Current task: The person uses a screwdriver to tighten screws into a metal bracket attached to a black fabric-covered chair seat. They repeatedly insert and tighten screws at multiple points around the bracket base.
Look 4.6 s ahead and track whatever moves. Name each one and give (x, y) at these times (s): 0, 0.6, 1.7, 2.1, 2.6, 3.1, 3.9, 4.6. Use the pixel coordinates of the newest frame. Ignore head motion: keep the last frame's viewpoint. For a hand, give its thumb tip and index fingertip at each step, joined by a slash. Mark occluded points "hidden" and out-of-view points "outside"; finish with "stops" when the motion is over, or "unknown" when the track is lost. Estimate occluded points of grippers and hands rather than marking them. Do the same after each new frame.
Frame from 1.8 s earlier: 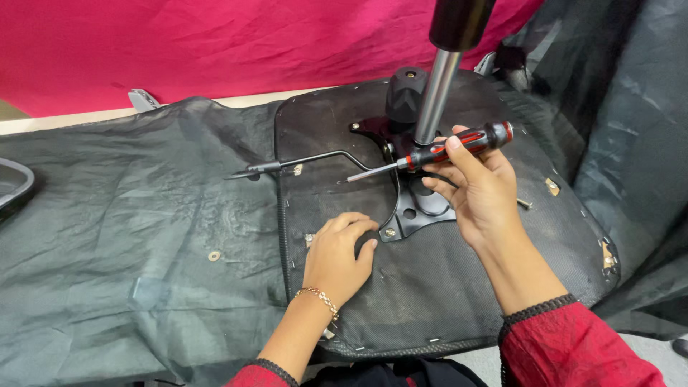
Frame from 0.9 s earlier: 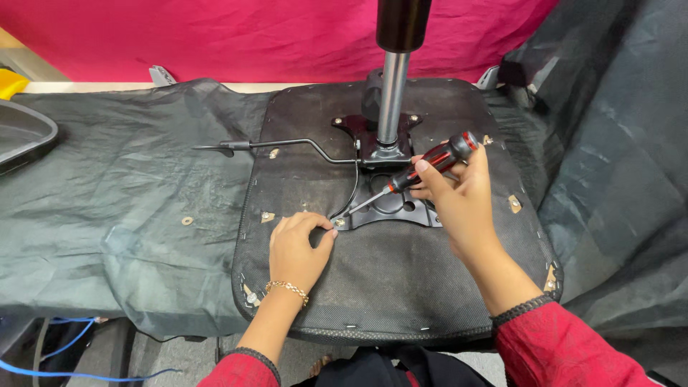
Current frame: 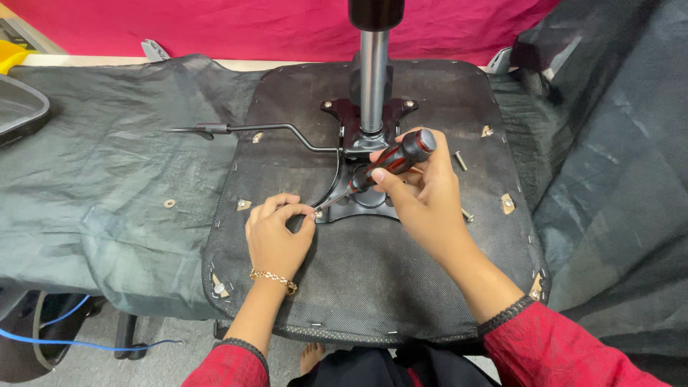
red and black screwdriver: (376, 172) (359, 165) (296, 160) (287, 158) (288, 154) (300, 153) (319, 155) (321, 157)
left hand: (310, 218)/(309, 215) (309, 218)/(307, 213) (289, 174)/(294, 156) (306, 185)/(294, 162) (301, 176)/(297, 153) (307, 222)/(308, 204) (313, 220)/(313, 210) (314, 219)/(310, 211)
right hand: (377, 172)/(401, 144) (354, 171)/(372, 135) (280, 174)/(285, 147) (271, 162)/(267, 123) (285, 152)/(255, 116) (292, 141)/(265, 102) (307, 145)/(291, 105) (311, 138)/(289, 100)

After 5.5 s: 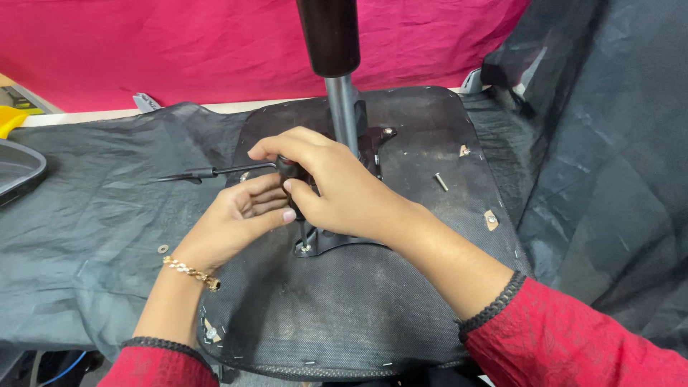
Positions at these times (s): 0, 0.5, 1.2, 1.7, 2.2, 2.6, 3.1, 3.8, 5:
red and black screwdriver: (294, 196) (279, 192) (281, 195) (276, 195) (266, 199) (275, 199) (274, 203) (274, 203) (287, 199)
left hand: (286, 218)/(295, 182) (298, 207)/(283, 185) (296, 211)/(301, 182) (291, 209)/(297, 182) (294, 203)/(296, 184) (292, 211)/(284, 182) (292, 215)/(283, 190) (301, 210)/(296, 180) (303, 219)/(301, 167)
right hand: (288, 182)/(251, 149) (265, 190)/(250, 144) (277, 175)/(262, 129) (266, 181)/(266, 137) (258, 178)/(255, 142) (259, 204)/(247, 165) (257, 195)/(240, 167) (259, 194)/(255, 149) (279, 189)/(281, 152)

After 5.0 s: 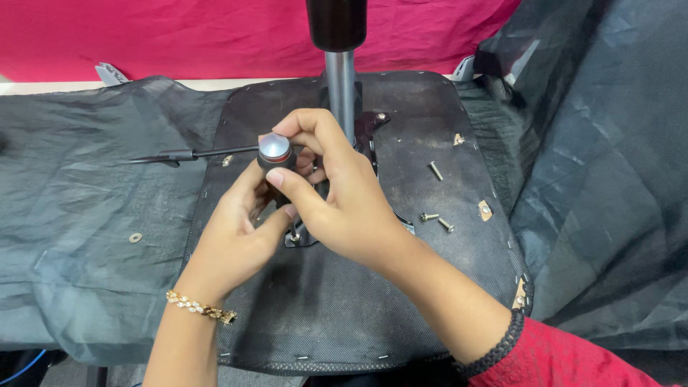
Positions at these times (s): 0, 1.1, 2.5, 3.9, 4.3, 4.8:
left hand: (299, 209)/(296, 153) (296, 200)/(305, 159) (291, 199)/(282, 162) (295, 195)/(283, 158) (291, 191)/(286, 146) (296, 196)/(290, 147)
right hand: (276, 177)/(278, 136) (287, 176)/(290, 129) (273, 189)/(267, 131) (281, 192)/(288, 136) (301, 173)/(304, 126) (289, 173)/(291, 121)

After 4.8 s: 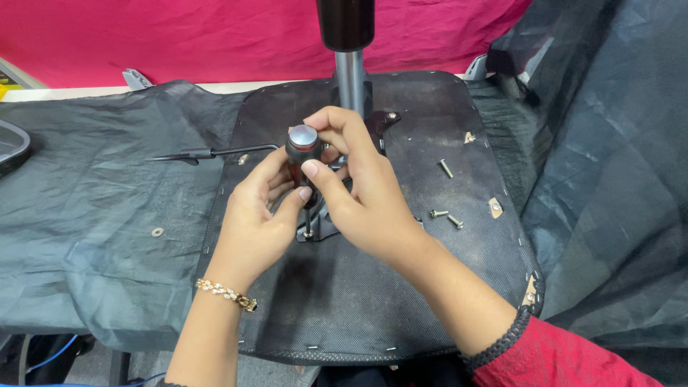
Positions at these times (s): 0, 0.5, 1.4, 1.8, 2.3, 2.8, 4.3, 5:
left hand: (310, 189)/(304, 142) (313, 190)/(301, 133) (326, 195)/(300, 152) (322, 188)/(295, 127) (319, 187)/(299, 124) (318, 187)/(306, 131) (319, 197)/(314, 147) (315, 187)/(313, 149)
right hand: (304, 166)/(307, 115) (287, 177)/(309, 118) (292, 188)/(299, 135) (306, 166)/(307, 121) (308, 167)/(317, 125) (307, 172)/(313, 128) (290, 184)/(306, 118) (305, 179)/(324, 120)

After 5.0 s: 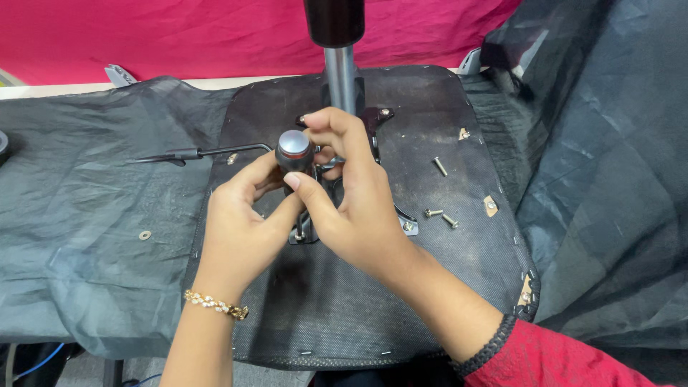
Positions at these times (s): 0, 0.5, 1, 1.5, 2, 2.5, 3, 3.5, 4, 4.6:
red and black screwdriver: (296, 177) (293, 180) (289, 181) (290, 181) (289, 189) (284, 187) (292, 186) (297, 187) (293, 186) (284, 188)
left hand: (305, 188)/(302, 148) (308, 194)/(302, 146) (304, 195)/(299, 149) (309, 199)/(303, 156) (312, 203)/(303, 168) (318, 202)/(302, 165) (311, 200)/(295, 175) (307, 204)/(290, 172) (308, 204)/(291, 171) (309, 226)/(293, 160)
right hand: (293, 181)/(311, 119) (292, 180)/(302, 123) (284, 189)/(299, 127) (280, 190)/(298, 123) (269, 202)/(275, 142) (275, 201)/(275, 144) (277, 198)/(278, 144) (275, 198)/(274, 145) (278, 204)/(278, 153) (283, 202)/(275, 146)

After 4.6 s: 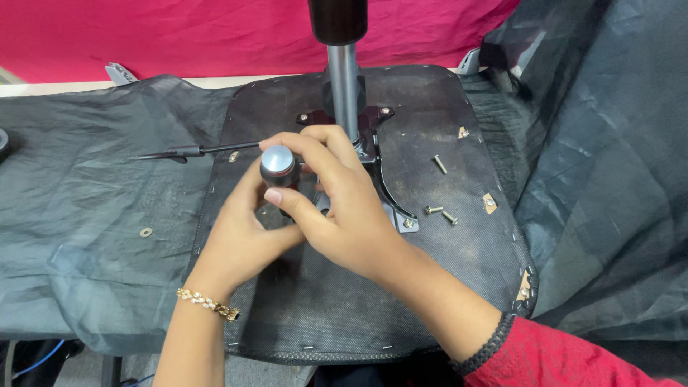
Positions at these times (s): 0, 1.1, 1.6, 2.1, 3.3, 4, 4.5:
red and black screwdriver: (283, 187) (301, 182) (299, 182) (304, 172) (303, 178) (360, 159) (429, 156)
silver screw: hidden (303, 232) hidden hidden (296, 233) (281, 223) (304, 243)
left hand: (307, 225)/(291, 159) (309, 240)/(298, 226) (307, 242)/(297, 231) (308, 241)/(298, 221) (302, 237)/(290, 229) (284, 226)/(280, 217) (308, 249)/(314, 245)
right hand: (281, 200)/(274, 145) (289, 189)/(285, 125) (286, 196)/(278, 136) (289, 179)/(288, 120) (303, 182)/(301, 107) (389, 134)/(399, 120) (459, 129)/(466, 126)

